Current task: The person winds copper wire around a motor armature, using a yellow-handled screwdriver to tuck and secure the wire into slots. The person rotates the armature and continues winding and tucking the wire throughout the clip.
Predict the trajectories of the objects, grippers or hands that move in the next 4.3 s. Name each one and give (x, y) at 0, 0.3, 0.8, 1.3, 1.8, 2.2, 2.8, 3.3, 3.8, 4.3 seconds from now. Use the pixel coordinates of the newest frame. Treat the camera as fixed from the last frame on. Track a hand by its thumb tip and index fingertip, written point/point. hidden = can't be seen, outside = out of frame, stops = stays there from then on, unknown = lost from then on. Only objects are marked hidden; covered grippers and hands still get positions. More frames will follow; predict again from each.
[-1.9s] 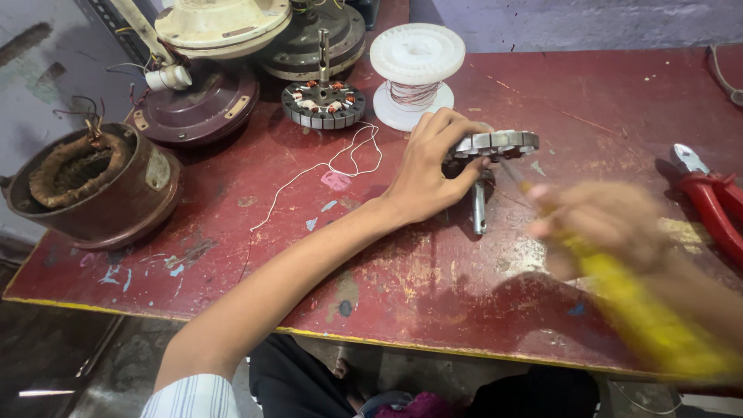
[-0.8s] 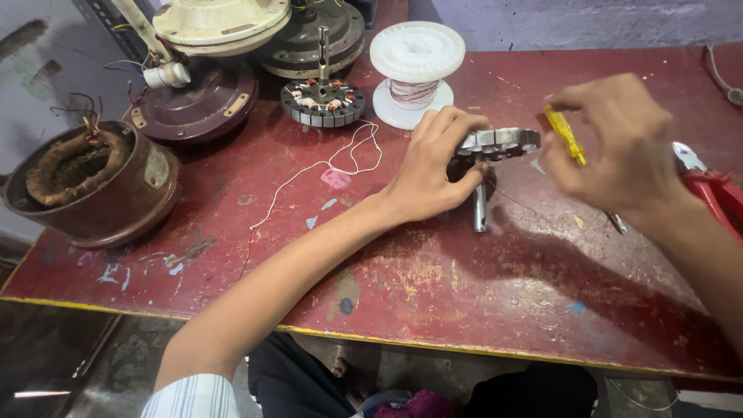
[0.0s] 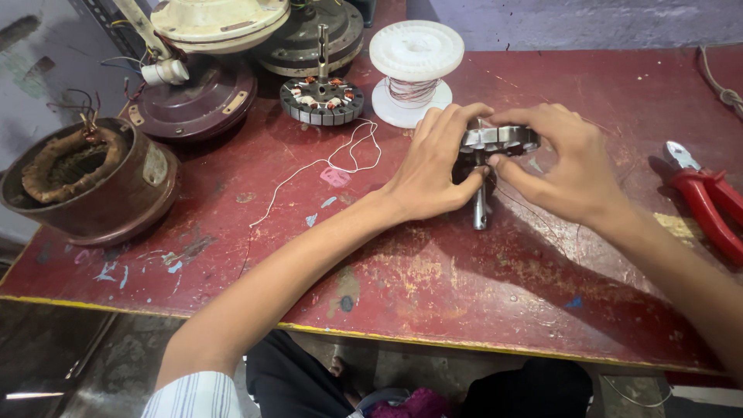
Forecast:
grey slotted motor armature with steel shaft: (495, 142) (498, 140) (499, 140) (496, 140) (484, 142) (481, 145) stops
thin copper wire: (536, 211) (536, 211) (536, 211) (536, 211) (486, 184) (487, 201) (523, 150) (518, 135) (524, 128) (486, 109)
left hand: (481, 172)/(484, 110) (485, 171)/(491, 112) (481, 172)/(491, 115) (487, 167)/(492, 117) (472, 157)/(479, 127) (473, 159)/(481, 127) (476, 158)/(484, 130) (489, 159)/(484, 130) (483, 162)/(482, 128) (483, 159)/(481, 125)
right hand: (502, 163)/(499, 125) (495, 158)/(499, 128) (495, 155)/(505, 123) (490, 159)/(511, 132) (481, 193)/(487, 185) (497, 209)/(484, 207) (524, 165)/(531, 153) (522, 145)/(528, 133) (534, 135)/(523, 136) (492, 114)/(497, 103)

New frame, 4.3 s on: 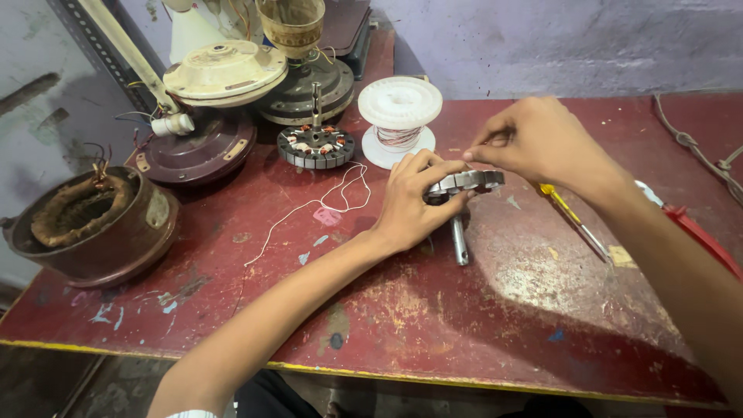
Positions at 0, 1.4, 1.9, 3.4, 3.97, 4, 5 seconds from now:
thin copper wire: (467, 152) (466, 173) (467, 205) (534, 212) (576, 152) stops
left hand: (467, 197)/(464, 166) (464, 198)/(465, 168) (451, 199)/(461, 172) (444, 202)/(454, 170) (443, 203)/(451, 162) (443, 203)/(450, 161) (447, 203)/(460, 165)
right hand: (474, 156)/(478, 146) (475, 186)/(473, 162) (480, 215)/(486, 211) (551, 212)/(572, 213) (466, 197)/(468, 164) (462, 198)/(466, 165) (465, 192)/(474, 167)

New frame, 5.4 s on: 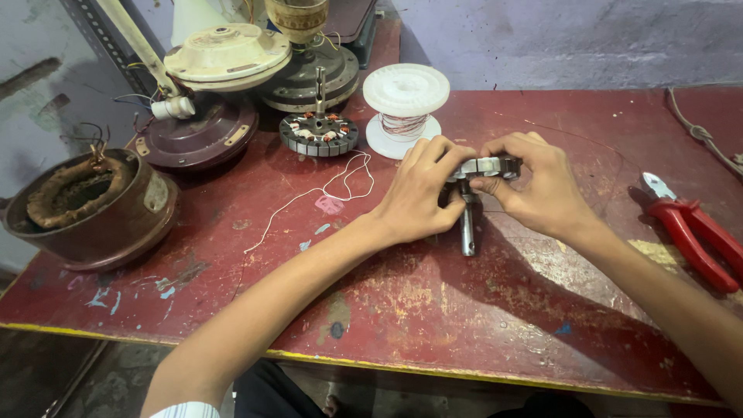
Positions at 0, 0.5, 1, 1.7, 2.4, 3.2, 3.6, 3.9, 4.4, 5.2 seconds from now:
yellow-handled screwdriver: hidden hidden (555, 181) (647, 202) (595, 231) (574, 250) (535, 260) (518, 281) (535, 249) (621, 180)
right hand: (470, 185)/(481, 158) (474, 190)/(478, 157) (559, 192)/(563, 189) (625, 204)/(642, 182) (535, 205)/(575, 201) (511, 210)/(529, 198) (480, 216)/(494, 204) (474, 238)/(486, 225) (482, 214)/(489, 205) (569, 169)/(564, 168)

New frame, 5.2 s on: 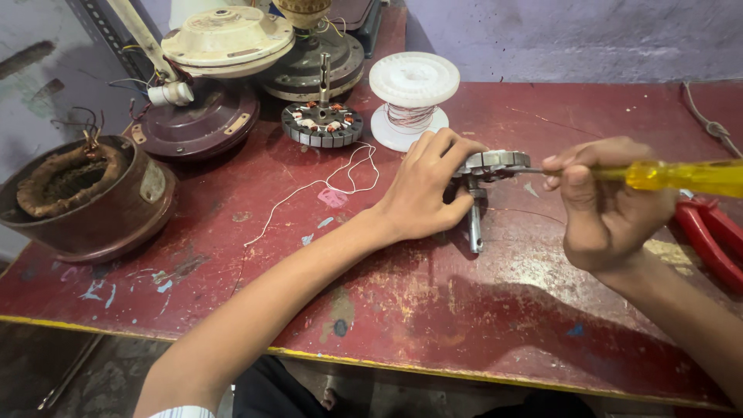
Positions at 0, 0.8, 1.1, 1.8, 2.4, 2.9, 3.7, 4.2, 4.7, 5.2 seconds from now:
yellow-handled screwdriver: (644, 175) (649, 130) (627, 64) (598, 44) (602, 42) (596, 45) (580, 67) (527, 161) (537, 170) (537, 170)
thin copper wire: (540, 215) (540, 215) (540, 215) (540, 215) (540, 215) (540, 215) (540, 215) (540, 215) (540, 215) (466, 209)
right hand: (583, 165)/(577, 163) (577, 130)/(565, 138) (567, 86)/(556, 112) (542, 86)/(535, 98) (546, 79)/(540, 99) (542, 78)/(535, 95) (571, 90)/(569, 102) (537, 184)/(550, 174) (541, 162)/(558, 153) (457, 221)/(475, 209)

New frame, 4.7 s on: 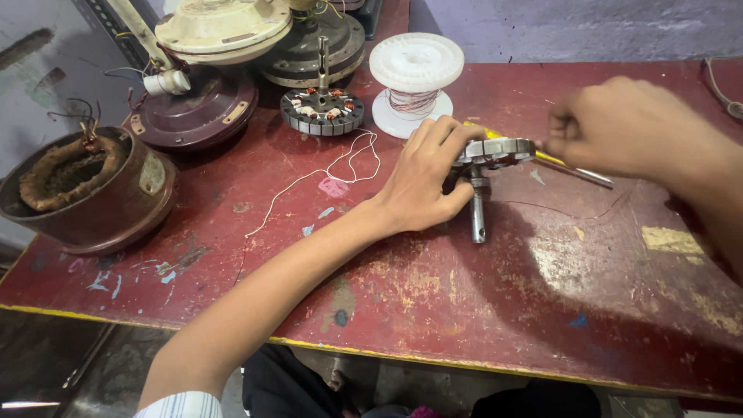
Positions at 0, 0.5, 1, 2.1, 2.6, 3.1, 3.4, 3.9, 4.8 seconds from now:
thin copper wire: (569, 214) (467, 198) (490, 196) (533, 145) (526, 129) (501, 122) (492, 125) stops
left hand: (464, 183)/(481, 132) (458, 178)/(477, 133) (483, 170)/(486, 132) (488, 168)/(484, 135) (488, 168)/(487, 135) (490, 170)/(488, 134) (483, 168)/(487, 136) (482, 170)/(490, 136) (477, 177)/(482, 129)
right hand: (549, 147)/(568, 137) (460, 210)/(479, 196) (492, 205)/(504, 202) (544, 160)/(559, 137) (536, 138)/(551, 119) (509, 127)/(522, 112) (502, 130)/(527, 106) (496, 120)/(525, 103) (506, 124)/(498, 111)

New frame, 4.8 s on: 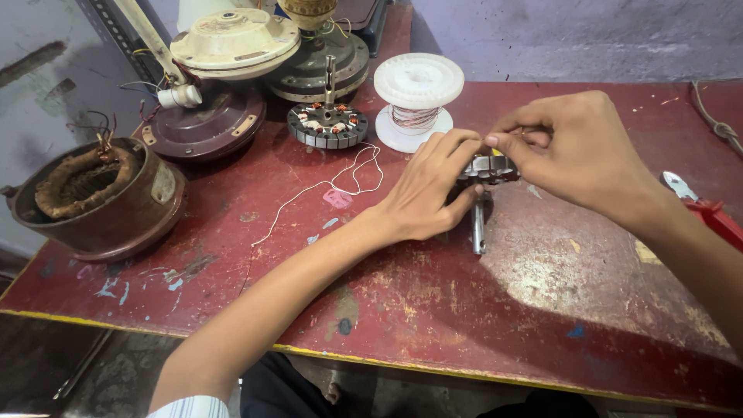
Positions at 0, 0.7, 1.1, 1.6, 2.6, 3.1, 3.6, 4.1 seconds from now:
thin copper wire: (489, 142) (493, 154) (490, 161) (622, 156) (479, 213) (520, 226) stops
right hand: (504, 140)/(496, 127) (505, 157)/(505, 140) (503, 165)/(517, 154) (508, 217)/(509, 209) (489, 234)/(496, 230) (519, 168)/(532, 148) (495, 181)/(497, 150) (491, 178)/(497, 144)

